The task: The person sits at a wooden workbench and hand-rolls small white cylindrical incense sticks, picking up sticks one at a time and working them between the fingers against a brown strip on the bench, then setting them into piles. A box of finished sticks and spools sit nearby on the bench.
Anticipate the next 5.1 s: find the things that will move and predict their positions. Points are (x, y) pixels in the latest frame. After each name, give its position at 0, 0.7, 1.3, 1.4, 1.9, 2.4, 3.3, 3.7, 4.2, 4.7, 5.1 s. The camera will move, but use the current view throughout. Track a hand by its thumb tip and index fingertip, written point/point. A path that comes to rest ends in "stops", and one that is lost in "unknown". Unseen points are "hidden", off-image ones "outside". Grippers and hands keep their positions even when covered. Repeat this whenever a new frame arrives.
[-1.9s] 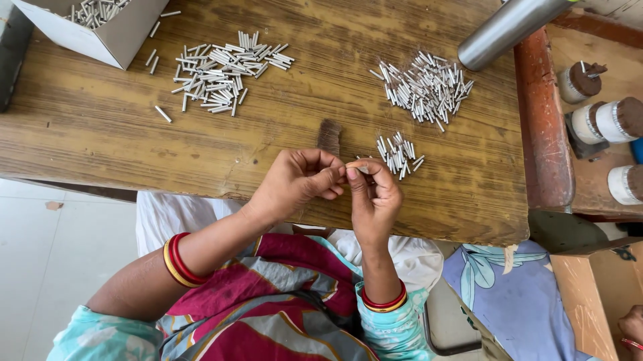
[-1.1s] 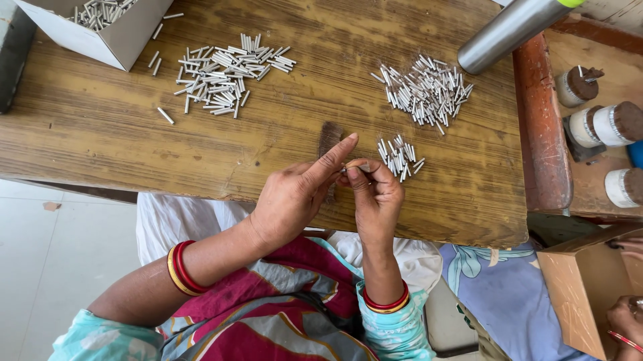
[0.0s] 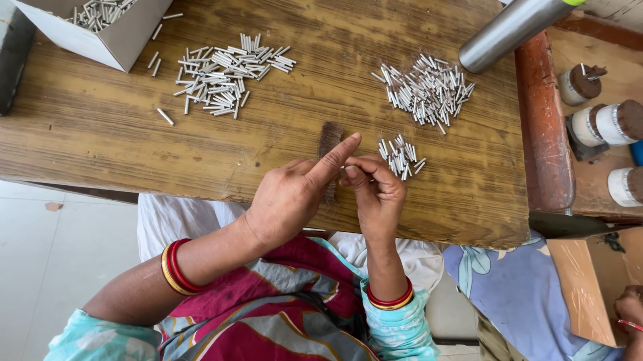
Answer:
small white tube: (344, 167) (348, 170) (370, 168) (380, 166) hidden hidden hidden hidden hidden hidden hidden
left hand: (322, 185)/(353, 136) (338, 171)/(342, 165) (344, 176)/(360, 148) (349, 172)/(353, 129) (297, 149)/(315, 118) (292, 142)/(310, 111) (328, 188)/(332, 174) (327, 191)/(335, 172) (335, 178)/(340, 182) (331, 172)/(342, 177) (330, 169)/(338, 172)
right hand: (349, 171)/(350, 156) (352, 175)/(361, 171) (371, 172)/(386, 164) (382, 167)/(393, 158) (406, 163)/(382, 119) (405, 165)/(386, 121) (339, 183)/(339, 169) (341, 183)/(341, 171) (345, 182)/(346, 168) (350, 174)/(348, 170) (371, 172)/(374, 157)

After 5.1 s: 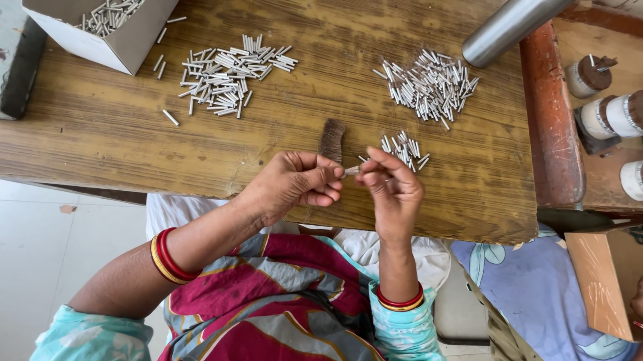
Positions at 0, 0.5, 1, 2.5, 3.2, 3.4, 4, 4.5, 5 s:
tuft of brown bristles: (352, 171) (362, 171) (371, 166) (370, 165) (363, 167) (361, 166) (355, 172) (351, 165) (345, 160)
left hand: (329, 170)/(338, 173) (320, 146)/(324, 147) (263, 69)/(266, 66) (340, 176)/(349, 163) (328, 185)/(355, 140) (326, 185)/(355, 140) (321, 188)/(356, 141) (329, 182)/(349, 135) (334, 172)/(340, 150)
right hand: (370, 173)/(373, 157) (352, 174)/(352, 170) (365, 169)/(362, 164) (359, 166)/(357, 167) (355, 167)/(352, 164) (354, 167)/(352, 163) (348, 174)/(348, 168) (347, 173)/(348, 157) (349, 171)/(355, 153)

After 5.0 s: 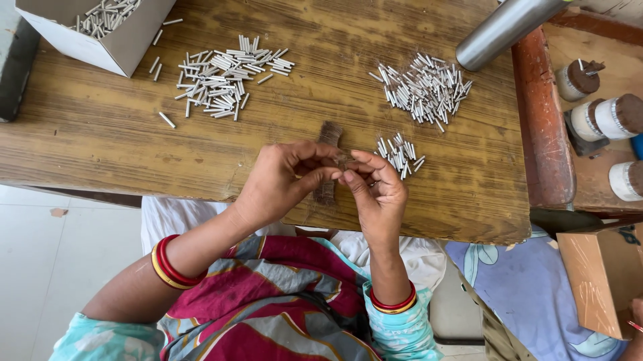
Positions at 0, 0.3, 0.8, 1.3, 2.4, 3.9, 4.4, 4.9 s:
small white tube: (340, 170) (349, 166) (344, 173) (356, 171) hidden hidden hidden hidden
left hand: (332, 173)/(339, 152) (328, 176)/(330, 170) (334, 171)/(338, 163) (338, 180)/(354, 161) (324, 174)/(324, 145) (328, 175)/(329, 176) (330, 179)/(338, 185) (325, 174)/(333, 179)
right hand: (347, 173)/(353, 154) (351, 172)/(365, 151) (348, 176)/(362, 157) (358, 176)/(376, 155) (361, 178)/(361, 157) (339, 188)/(341, 163) (343, 185)/(344, 173) (368, 174)/(369, 167)

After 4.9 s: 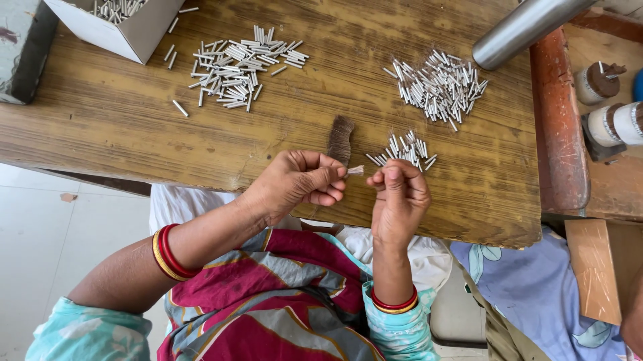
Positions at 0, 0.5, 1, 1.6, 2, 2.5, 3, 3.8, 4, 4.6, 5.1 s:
small white tube: hidden hidden hidden (342, 186) (338, 164) (345, 169) (343, 168) (345, 166) (347, 165) (344, 173) (367, 171)
tuft of brown bristles: (356, 170) (362, 173) (375, 168) (371, 172) (375, 166) (366, 165) (358, 166) (354, 161) (361, 158) (348, 171) hidden
left hand: (334, 170)/(342, 175) (319, 150)/(322, 151) (284, 76)/(282, 74) (342, 171)/(353, 171) (333, 174)/(348, 152) (330, 177)/(346, 136) (328, 179)/(346, 139) (333, 177)/(345, 136) (335, 176)/(342, 130) (332, 173)/(341, 165) (322, 180)/(358, 149)
right hand: (378, 172)/(379, 165) (351, 175)/(351, 171) (367, 171)/(365, 167) (365, 173)/(367, 168) (361, 167)/(361, 165) (357, 167)/(356, 161) (352, 168)/(351, 161) (347, 171)/(349, 155) (352, 168)/(349, 159) (348, 176)/(362, 168) (356, 173)/(374, 166)

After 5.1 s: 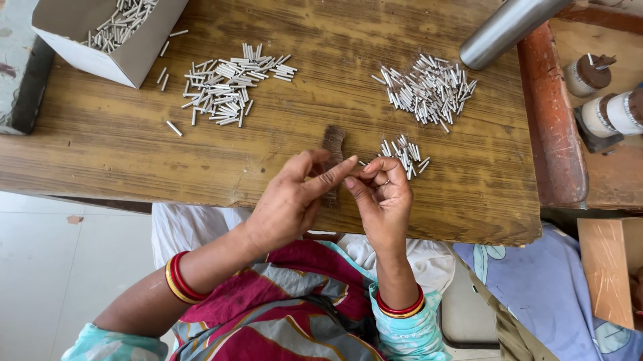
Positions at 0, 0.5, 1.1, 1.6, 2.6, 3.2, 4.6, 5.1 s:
tuft of brown bristles: hidden hidden hidden hidden hidden (347, 187) (350, 186) (365, 176)
left hand: (315, 188)/(347, 156) (333, 208)/(339, 167) (332, 192)/(338, 173) (322, 201)/(327, 193) (329, 200)/(334, 182) (332, 185)/(339, 189) (303, 165)/(308, 164) (257, 103)/(255, 103)
right hand: (348, 180)/(366, 171) (385, 165)/(398, 148) (362, 180)/(365, 157) (339, 198)/(340, 183) (339, 194)/(341, 183) (344, 194)/(344, 174) (339, 186)/(340, 183) (357, 177)/(356, 175)

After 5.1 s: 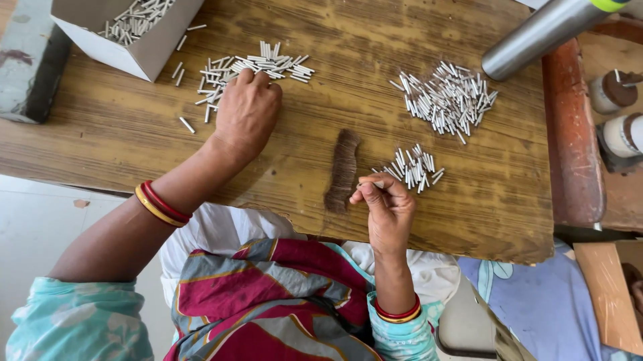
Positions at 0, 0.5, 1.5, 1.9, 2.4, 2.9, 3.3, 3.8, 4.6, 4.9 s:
small white tube: hidden (322, 176) (352, 183) (351, 183) (351, 184) (350, 179) (353, 178) (362, 173) (348, 186) (357, 182)
tuft of brown bristles: (374, 185) (380, 181) (372, 178) (367, 180) (361, 184) (357, 178) (363, 174) (369, 167) (351, 183) (359, 179)
left hand: (269, 104)/(267, 103) (325, 165)/(334, 158) (337, 191)/(354, 150) (340, 191)/(355, 153) (331, 197)/(358, 159) (336, 193)/(354, 153) (342, 186)/(346, 158) (323, 167)/(323, 164) (338, 187)/(345, 180) (348, 185)/(353, 175)
right hand: (366, 186)/(365, 183) (372, 184)/(371, 180) (364, 179)/(361, 175) (361, 180)/(359, 174) (352, 186)/(354, 178) (355, 182)/(354, 171) (357, 182)/(359, 170) (359, 181)/(371, 165) (352, 190)/(362, 181) (359, 188)/(372, 175)

